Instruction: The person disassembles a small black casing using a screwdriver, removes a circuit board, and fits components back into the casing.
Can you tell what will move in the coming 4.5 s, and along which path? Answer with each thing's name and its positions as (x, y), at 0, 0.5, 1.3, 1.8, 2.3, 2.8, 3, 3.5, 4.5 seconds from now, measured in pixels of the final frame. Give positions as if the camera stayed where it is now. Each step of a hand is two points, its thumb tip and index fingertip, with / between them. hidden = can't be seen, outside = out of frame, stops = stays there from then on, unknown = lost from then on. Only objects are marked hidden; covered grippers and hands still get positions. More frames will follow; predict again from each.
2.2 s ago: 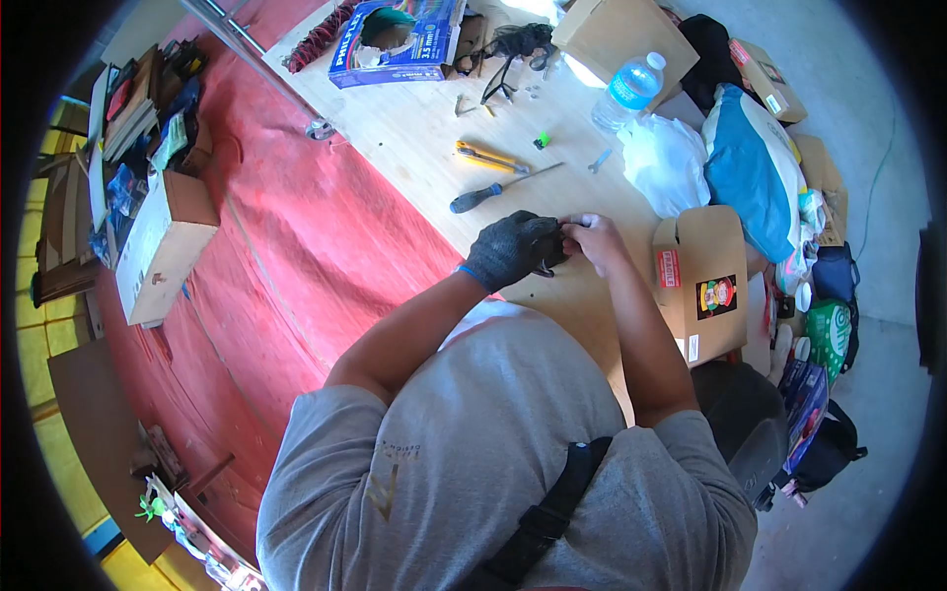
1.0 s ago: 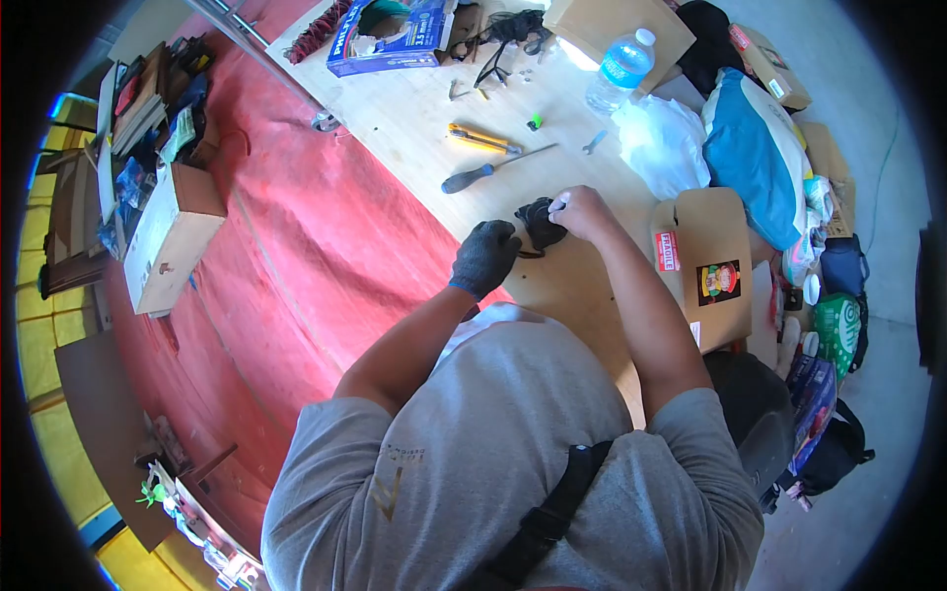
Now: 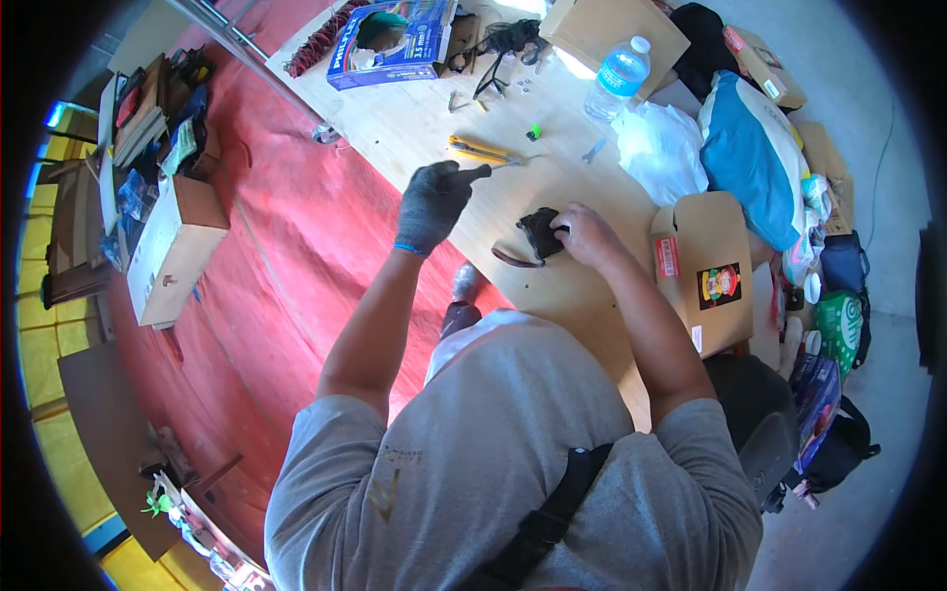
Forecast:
blue and black handled screwdriver: (482, 171) (495, 181) (536, 191) (543, 204) (554, 183) (562, 179) stops
left hand: (462, 188)/(458, 163) (515, 200)/(505, 154) (553, 212)/(547, 170) (557, 224)/(562, 178) (572, 209)/(570, 160) (578, 204)/(577, 160) (582, 207)/(582, 162) (585, 205)/(588, 160) (583, 206)/(595, 163)

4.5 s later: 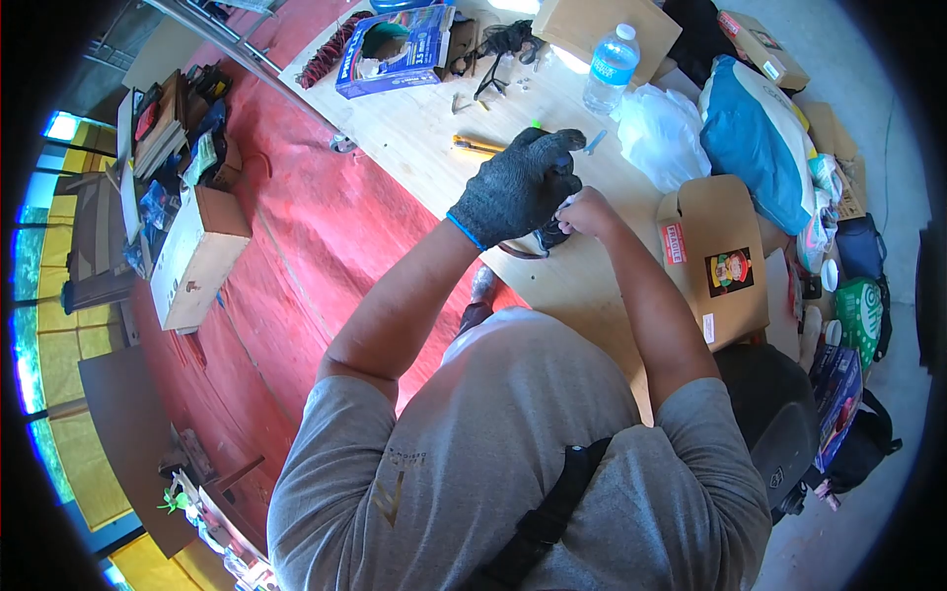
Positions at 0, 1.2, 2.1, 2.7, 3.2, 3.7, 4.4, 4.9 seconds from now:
small black casing with wires: (550, 232) (548, 232) (549, 234) (552, 234) (552, 231) (555, 231) (550, 226) (542, 211)
blue and black handled screwdriver: (558, 168) (542, 179) (548, 182) (561, 176) (548, 180) hidden hidden (434, 39)
left hand: (570, 187)/(577, 143) (560, 182)/(578, 142) (576, 185)/(589, 147) (572, 184)/(592, 148) (557, 176)/(582, 144) (553, 177)/(583, 142) (536, 144)/(564, 121) (431, 49)/(423, 54)
right hand: (560, 215)/(555, 213) (558, 227)/(558, 212) (545, 231)/(555, 211) (546, 225)/(556, 210) (546, 227)/(558, 208) (547, 228)/(558, 212) (546, 229)/(558, 212) (534, 233)/(563, 194)

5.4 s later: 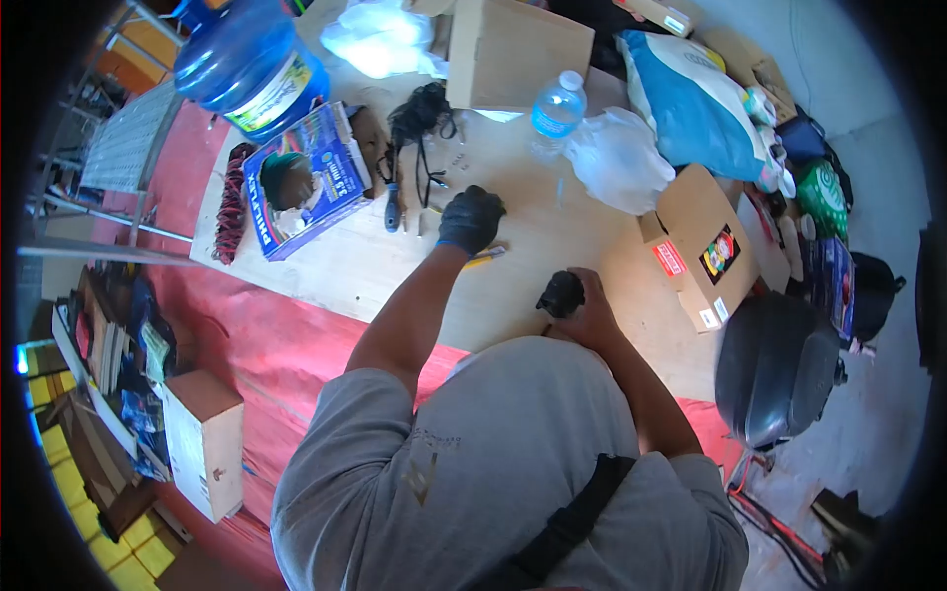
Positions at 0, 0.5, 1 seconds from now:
small black casing with wires: (561, 294) (570, 306) (539, 384)
small green and black component: (517, 259) (538, 317) hidden
left hand: (497, 211)/(496, 205) (540, 330)/(533, 322) (526, 406)/(512, 406)
right hand: (555, 318)/(571, 271) (558, 335)/(576, 279) (541, 417)/(529, 362)

